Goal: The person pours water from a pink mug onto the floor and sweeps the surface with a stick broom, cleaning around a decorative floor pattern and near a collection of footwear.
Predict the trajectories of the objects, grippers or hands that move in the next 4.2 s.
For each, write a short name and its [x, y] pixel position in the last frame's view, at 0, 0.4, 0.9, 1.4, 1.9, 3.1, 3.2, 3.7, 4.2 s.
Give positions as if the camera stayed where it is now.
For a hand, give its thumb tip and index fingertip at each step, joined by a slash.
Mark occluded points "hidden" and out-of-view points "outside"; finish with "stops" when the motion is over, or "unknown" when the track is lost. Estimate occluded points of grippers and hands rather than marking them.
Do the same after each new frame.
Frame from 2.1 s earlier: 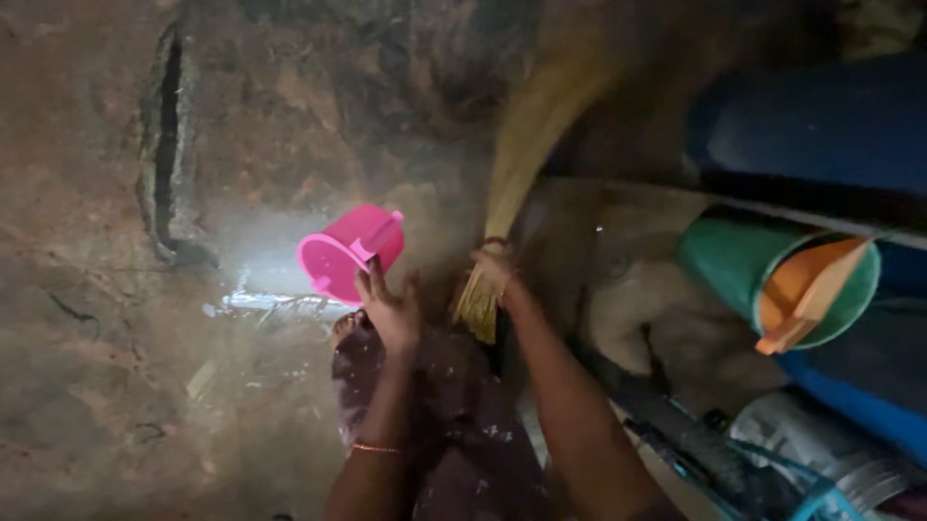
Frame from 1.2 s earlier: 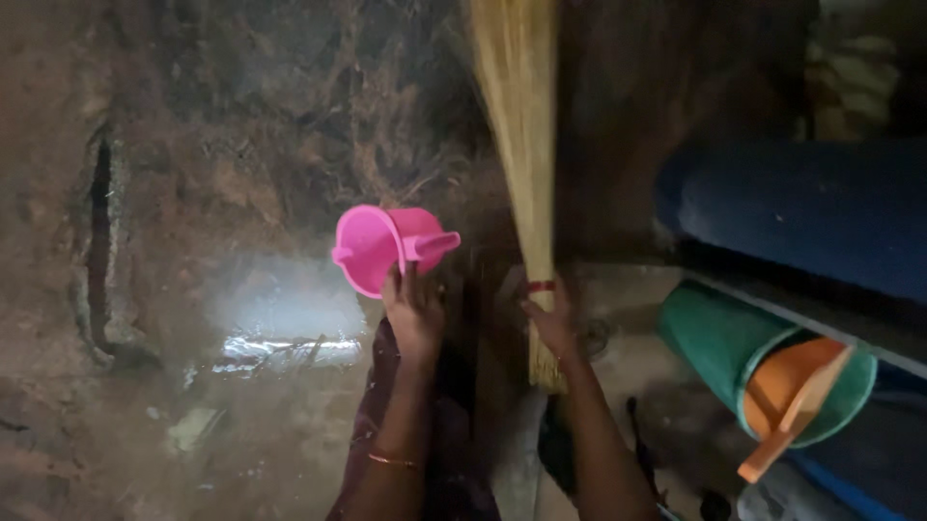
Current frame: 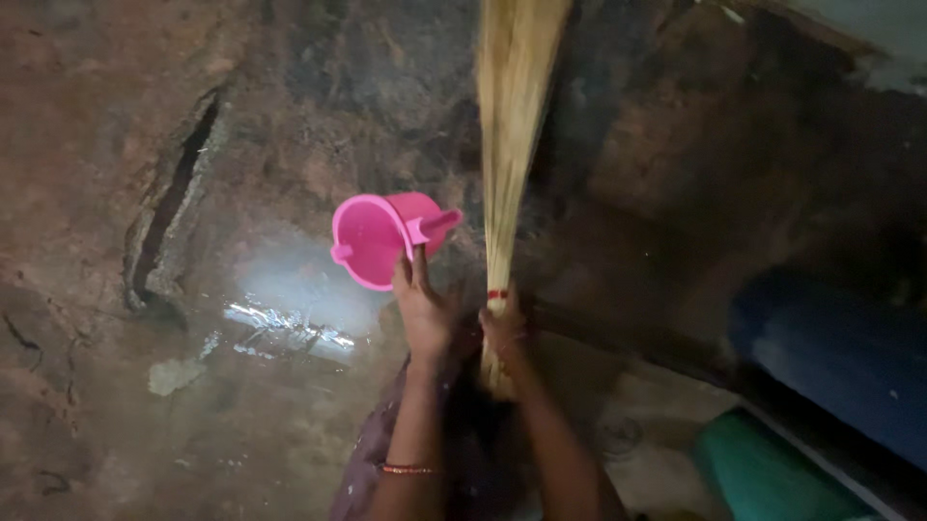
pink plastic mug: [388, 239] [339, 256] [335, 272] [336, 273] [428, 256] [444, 234] [431, 238] [371, 265] [252, 333]
stick broom with red band: [507, 166] [450, 152] [386, 150] [369, 170] [526, 177] [571, 185] [533, 178] [460, 169] [434, 189]
left hand: [459, 281]/[414, 238] [427, 284]/[366, 260] [425, 291]/[364, 273] [426, 287]/[356, 277] [478, 315]/[443, 267] [497, 292]/[468, 251] [493, 282]/[453, 255] [442, 288]/[396, 278] [318, 348]/[287, 335]
right hand: [480, 310]/[505, 284] [470, 267]/[490, 231] [450, 271]/[459, 229] [444, 265]/[465, 260] [499, 297]/[515, 285] [526, 275]/[548, 264] [488, 281]/[510, 268] [455, 285]/[470, 257] [428, 310]/[447, 286]

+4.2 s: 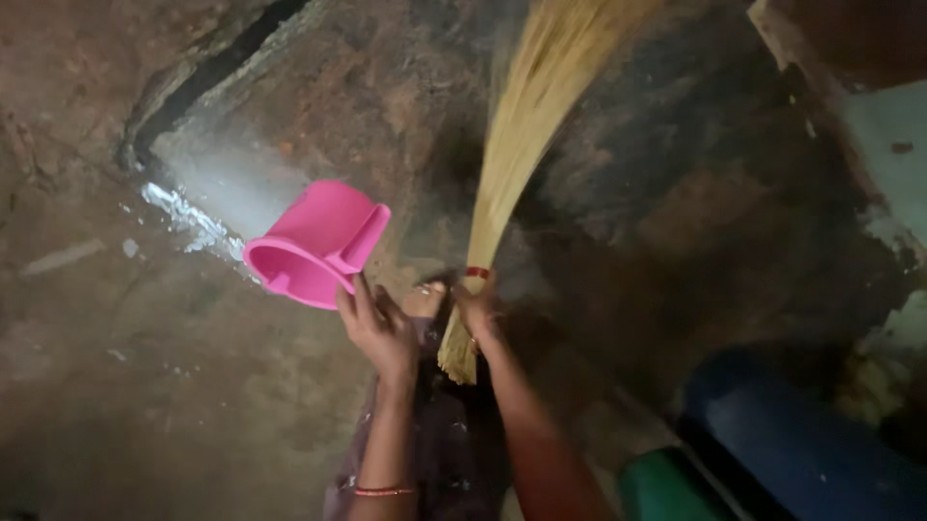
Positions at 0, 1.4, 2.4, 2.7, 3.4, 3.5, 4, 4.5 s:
pink plastic mug: [316, 246] [373, 41] outside outside outside outside outside outside
stick broom with red band: [510, 166] [455, 16] outside outside outside outside outside outside
left hand: [376, 286]/[352, 262] [459, 139]/[417, 66] outside outside outside outside outside outside
right hand: [457, 280]/[480, 263] [523, 165]/[529, 123] [675, 105]/[709, 66] [636, 31]/[654, 21] outside outside outside outside

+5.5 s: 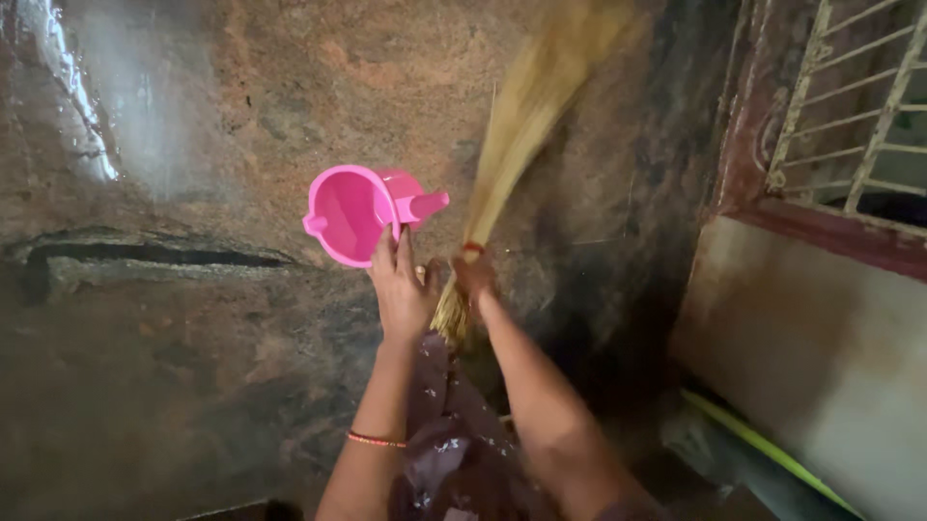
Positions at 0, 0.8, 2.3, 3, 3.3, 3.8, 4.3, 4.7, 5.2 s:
pink plastic mug: [364, 214] [404, 177] [481, 215] [446, 286] [437, 304] [400, 386] [362, 455] [351, 489] [343, 515]
stick broom with red band: [507, 152] [520, 78] [464, 135] [518, 45] [470, 187] [373, 233] [334, 129] [310, 395] [232, 222]
left hand: [433, 265]/[402, 227] [481, 236]/[450, 195] [568, 204]/[524, 196] [519, 240]/[472, 259] [513, 255]/[463, 276] [453, 322]/[416, 356] [394, 393]/[367, 426] [363, 435]/[346, 462] [339, 472]/[331, 491]
right hand: [456, 257]/[469, 245] [512, 192]/[544, 164] [625, 195]/[591, 175] [622, 103]/[637, 94] [589, 133]/[567, 140] [498, 250]/[496, 232] [472, 166]/[441, 150] [410, 350]/[391, 356] [383, 236]/[344, 225]

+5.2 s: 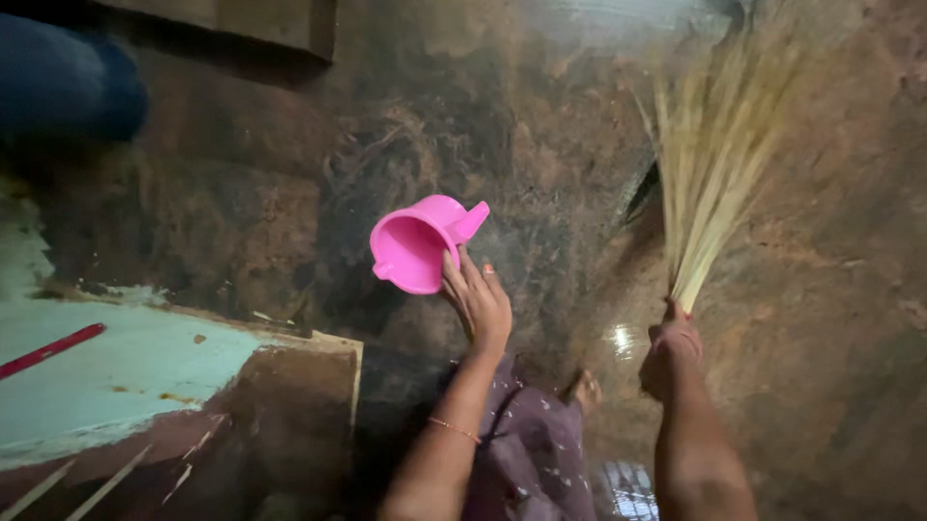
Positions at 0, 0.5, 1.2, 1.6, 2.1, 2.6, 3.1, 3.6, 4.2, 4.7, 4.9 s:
pink plastic mug: [422, 245] [407, 214] [476, 26] outside outside outside outside outside outside outside outside
stick broom with red band: [705, 210] [454, 131] [566, 40] [651, 29] outside outside outside outside outside outside outside
left hand: [491, 265]/[460, 243] [482, 239]/[445, 220] [549, 106]/[507, 83] [508, 51]/[467, 27] outside outside outside outside outside outside outside
right hand: [655, 330]/[666, 295] [521, 235]/[512, 215] [567, 182]/[568, 150] [633, 157]/[638, 127] [498, 54]/[499, 24] [640, 24]/outside outside outside outside outside outside

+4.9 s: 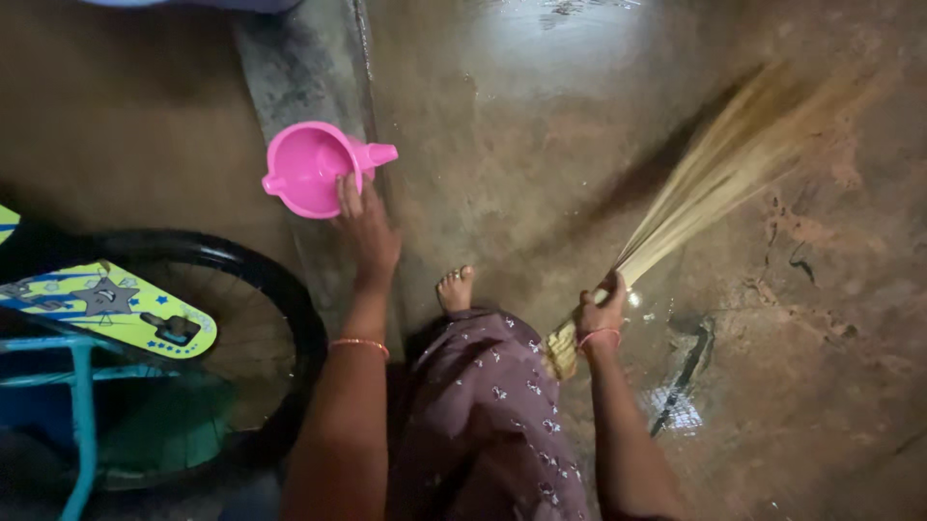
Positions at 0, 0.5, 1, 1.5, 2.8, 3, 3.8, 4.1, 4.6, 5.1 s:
pink plastic mug: [319, 169] [300, 159] [301, 166] [298, 168] [298, 168] [298, 168] [298, 168] [298, 168] [298, 168] [314, 167]
stick broom with red band: [684, 214] [615, 140] [592, 131] [604, 130] [647, 172] [617, 183] [557, 184] [556, 192] [478, 185] [636, 174]
left hand: [395, 218]/[363, 177] [367, 202]/[340, 161] [385, 194]/[366, 166] [561, 222]/[531, 234] [586, 196]/[566, 199] [646, 211]/[640, 195] [626, 255]/[617, 245] [576, 229]/[565, 226] [391, 217]/[365, 209] [389, 216]/[356, 181]
right hand: [587, 296]/[614, 270] [540, 202]/[574, 196] [521, 190]/[526, 186] [529, 199]/[532, 195] [571, 269]/[588, 253] [547, 324]/[584, 281] [681, 310]/[618, 269] [552, 319]/[541, 275] [542, 309]/[529, 280] [580, 292]/[598, 258]

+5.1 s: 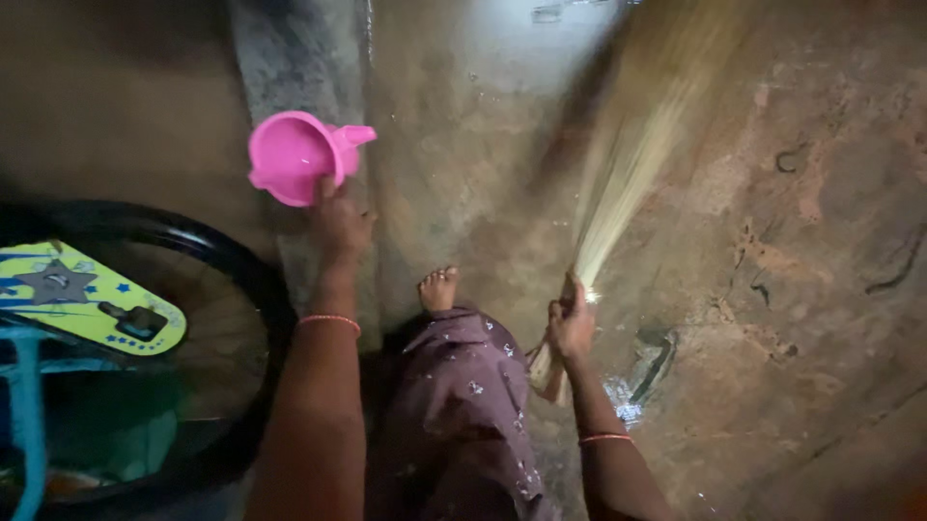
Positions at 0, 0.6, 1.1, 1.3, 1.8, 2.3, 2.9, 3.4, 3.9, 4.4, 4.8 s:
pink plastic mug: [301, 158] [316, 38] outside outside outside outside outside outside outside [200, 70] [388, 191]
stick broom with red band: [626, 195] [718, 150] [679, 140] [691, 128] [721, 100] [716, 106] [684, 57] [662, 53] [680, 79] [696, 176] [508, 210]
left hand: [376, 214]/[343, 175] [379, 146]/[368, 127] outside [438, 121]/[439, 75] [517, 244]/[510, 217] [520, 229]/[508, 212] outside outside outside [275, 144]/[233, 156] [423, 250]/[403, 242]
right hand: [562, 305]/[582, 274] [587, 248]/[622, 219] [602, 189]/[634, 170] [616, 172]/[653, 153] [645, 153]/[675, 133] [647, 153]/[675, 134] [607, 103]/[643, 91] [590, 108]/[627, 96] [615, 138]/[659, 131] [632, 250]/[626, 242] [545, 357]/[536, 325]

